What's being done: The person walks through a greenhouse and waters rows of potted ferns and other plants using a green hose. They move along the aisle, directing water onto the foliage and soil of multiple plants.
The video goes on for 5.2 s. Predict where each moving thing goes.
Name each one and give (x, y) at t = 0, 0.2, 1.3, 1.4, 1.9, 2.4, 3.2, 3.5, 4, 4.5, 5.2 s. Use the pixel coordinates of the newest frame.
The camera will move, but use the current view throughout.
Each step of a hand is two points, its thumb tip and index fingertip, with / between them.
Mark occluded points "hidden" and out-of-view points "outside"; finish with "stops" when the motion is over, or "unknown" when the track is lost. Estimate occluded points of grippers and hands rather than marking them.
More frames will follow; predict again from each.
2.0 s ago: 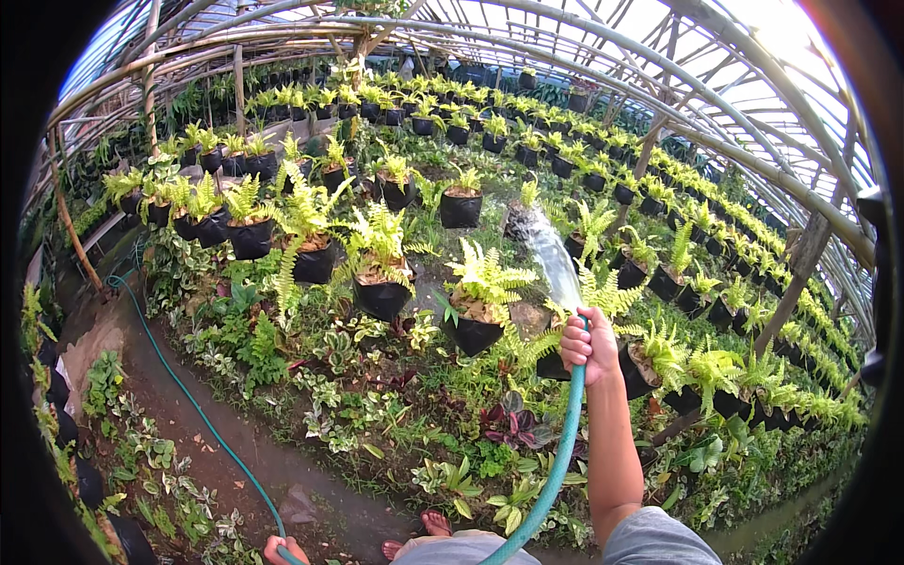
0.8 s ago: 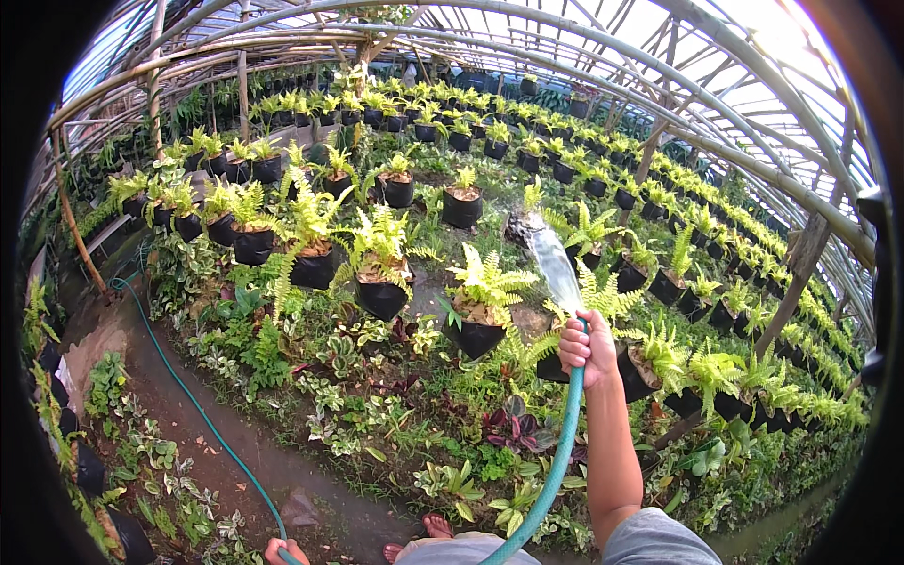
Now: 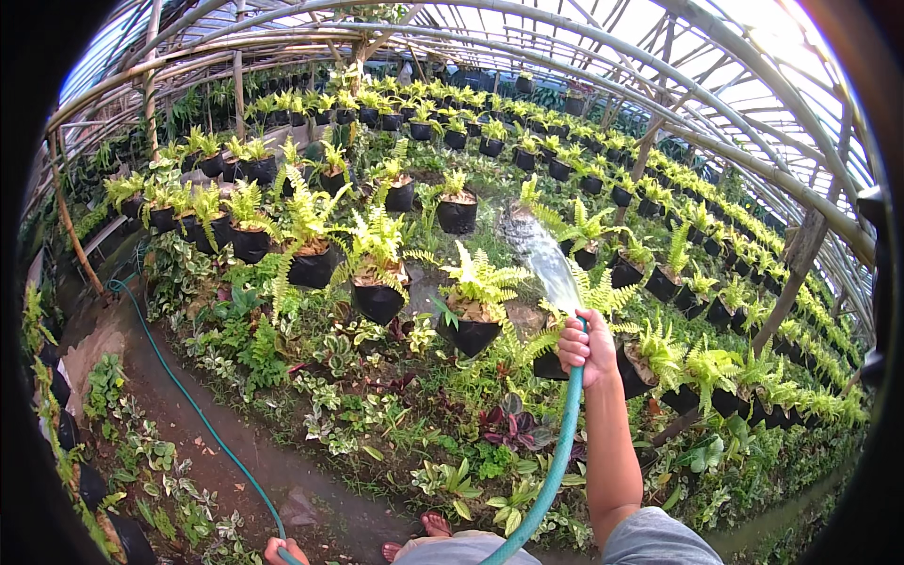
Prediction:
green garden hose: (557, 477) (557, 478) (552, 484) (552, 485) (556, 500) (555, 497) (572, 502) (574, 503) (573, 509) (576, 509) (581, 509)
left hand: (290, 544)/(282, 552) (291, 544)/(282, 553) (288, 545)/(281, 554) (288, 546)/(280, 555) (291, 556)/(283, 564) outside outside outside stops

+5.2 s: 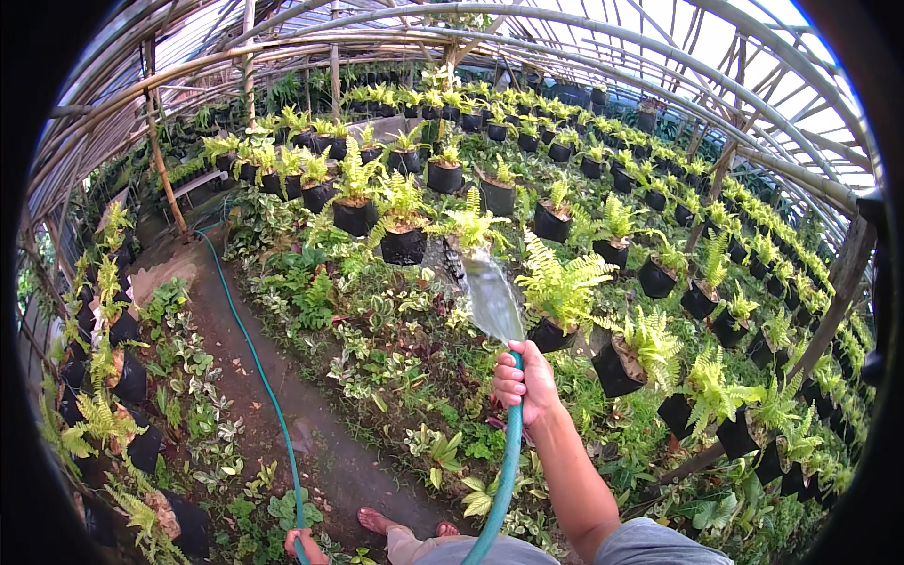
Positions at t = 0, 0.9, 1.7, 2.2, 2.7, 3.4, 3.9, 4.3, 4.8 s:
green garden hose: (507, 482) (515, 482) (531, 480) (534, 484) (516, 472) (515, 453) (507, 459) stops
right hand: (514, 342)/(516, 363) (519, 340)/(522, 362) (528, 332)/(534, 353) (518, 316)/(525, 337) (476, 294)/(489, 316) (473, 294)/(484, 314) (468, 298)/(477, 317) stops

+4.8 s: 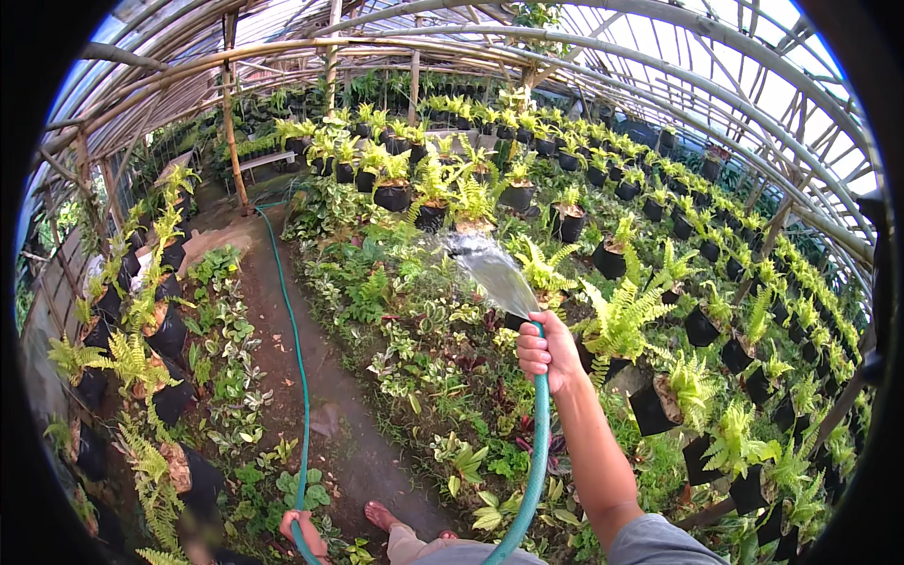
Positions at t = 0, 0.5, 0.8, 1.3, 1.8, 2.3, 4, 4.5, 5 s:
green garden hose: (537, 473) (550, 482) (564, 514) (598, 547) outside outside outside stops
left hand: (309, 517)/(296, 526) (308, 520)/(300, 529) (311, 529)/(299, 539) (320, 534)/(311, 545) outside outside outside outside unknown
right hand: (535, 312)/(541, 333) (552, 322)/(559, 344) (576, 341)/(585, 365) (639, 403)/(642, 426) (706, 464)/(707, 486) (740, 489)/(741, 508) (754, 512)/(755, 527) (748, 517)/(750, 531) (746, 516)/(749, 530)

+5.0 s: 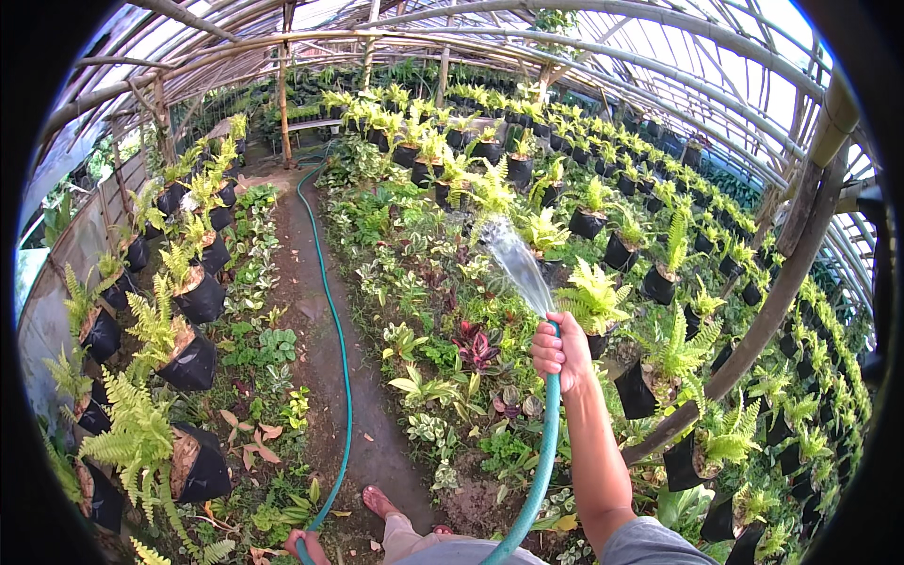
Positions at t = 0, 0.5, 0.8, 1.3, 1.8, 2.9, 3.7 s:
green garden hose: (544, 473) (546, 473) (546, 473) (545, 475) (547, 476) (569, 486) (568, 488)
right hand: (552, 313)/(559, 333) (554, 311)/(561, 331) (555, 310)/(562, 331) (554, 312)/(560, 332) (557, 312)/(563, 333) (593, 327)/(597, 347) (596, 329)/(599, 349)

